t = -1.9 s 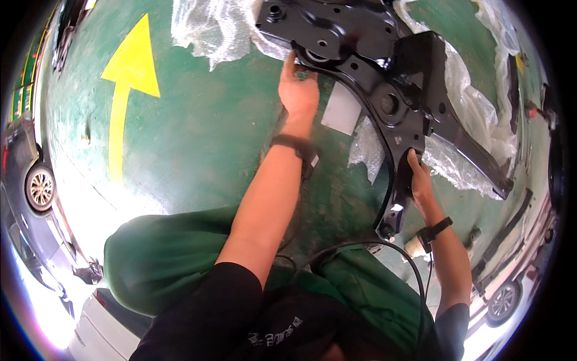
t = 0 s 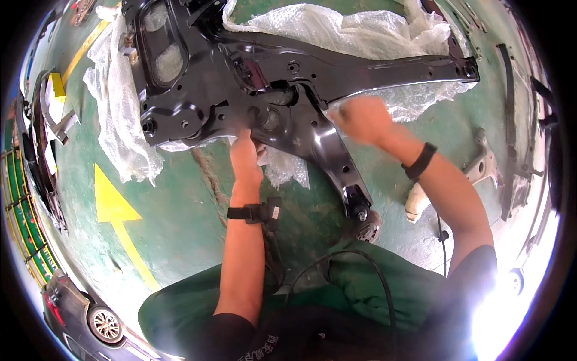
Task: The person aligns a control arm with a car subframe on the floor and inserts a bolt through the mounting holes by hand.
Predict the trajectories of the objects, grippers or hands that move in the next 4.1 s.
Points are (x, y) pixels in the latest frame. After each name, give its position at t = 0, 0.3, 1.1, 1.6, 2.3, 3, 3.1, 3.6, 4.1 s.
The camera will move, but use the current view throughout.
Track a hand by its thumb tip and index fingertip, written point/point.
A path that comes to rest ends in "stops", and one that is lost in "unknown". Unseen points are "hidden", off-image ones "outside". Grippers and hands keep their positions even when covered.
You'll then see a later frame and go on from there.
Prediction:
black control arm: (311, 135) (300, 134) (281, 148) (297, 136) (307, 124) (312, 121) (313, 126) (308, 131) (313, 120)
left hand: (245, 125)/(253, 129) (254, 137)/(244, 129) (221, 116)/(237, 122) (235, 117)/(239, 118) (252, 116)/(259, 114) (249, 107)/(264, 114) (241, 114)/(264, 113) (234, 119)/(254, 115) (241, 111)/(257, 104)
right hand: (331, 116)/(350, 120) (322, 55)/(332, 59) (284, 68)/(300, 63) (293, 54)/(305, 60) (305, 46)/(314, 49) (358, 153)/(367, 145) (354, 165)/(363, 160) (348, 166)/(349, 172) (351, 145)/(358, 155)

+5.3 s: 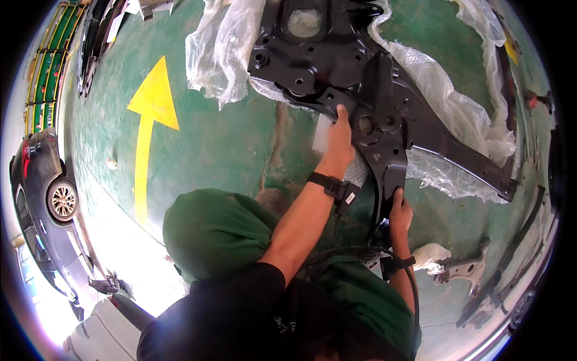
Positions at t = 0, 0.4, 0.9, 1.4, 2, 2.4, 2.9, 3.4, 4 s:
left hand: (338, 105)/(351, 113) (342, 103)/(350, 115) (339, 104)/(344, 116) (340, 105)/(345, 110) (334, 103)/(345, 106) (342, 103)/(349, 103) (356, 119)/(356, 115) (359, 123)/(359, 119) (363, 124)/(357, 118)
right hand: (398, 188)/(395, 200) (401, 183)/(398, 194) (397, 182)/(395, 194) (395, 184)/(393, 198) (394, 185)/(392, 199) (397, 183)/(393, 199) (395, 185)/(393, 198) (396, 187)/(398, 198) (385, 190)/(406, 183)

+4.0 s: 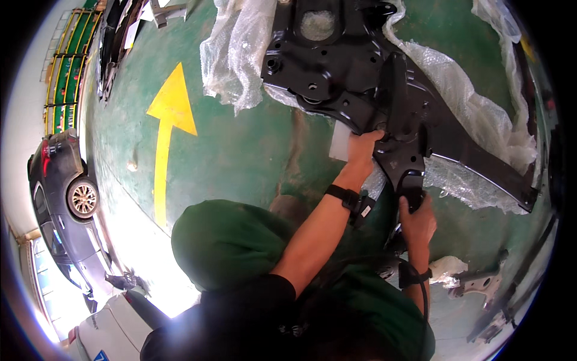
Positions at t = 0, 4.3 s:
right hand: (405, 199)/(426, 192) (391, 252)/(400, 258)

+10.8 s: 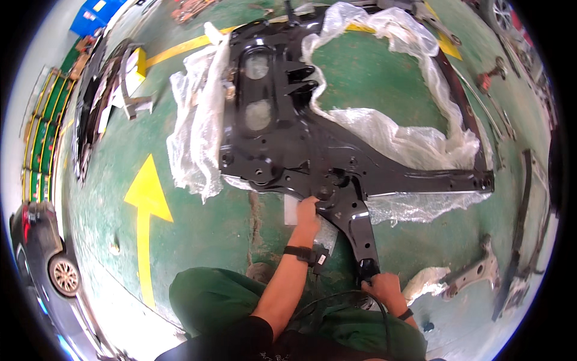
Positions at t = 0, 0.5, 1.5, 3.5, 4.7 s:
right hand: (364, 283)/(375, 286) (366, 280)/(375, 285) (364, 285)/(376, 286) (366, 288)/(374, 288) (357, 302)/(369, 302)

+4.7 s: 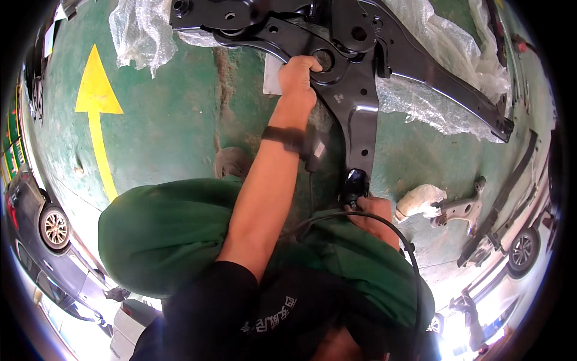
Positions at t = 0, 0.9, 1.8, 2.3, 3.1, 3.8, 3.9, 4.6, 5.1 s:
black control arm: (353, 95) (355, 90) (370, 108) stops
crumpled white wrapping: (419, 201) (419, 201) (419, 201) (419, 201) (388, 239) (362, 302) (367, 301) (466, 233) (458, 228)
left hand: (317, 62)/(312, 59) (308, 71)/(313, 58) (439, 97)/(425, 74) (418, 61)/(407, 52) (422, 60)/(409, 51) (421, 60)/(409, 51) (420, 61)/(409, 52) (401, 49)/(394, 45) (443, 74)/(437, 73)
right hand: (349, 208)/(363, 211) (358, 201)/(367, 202) (469, 122)/(466, 128) (480, 95)/(481, 100) (377, 223)/(390, 222) (367, 299)/(373, 304) (371, 297)/(377, 301) (470, 198)/(474, 197) (497, 129)/(497, 129)

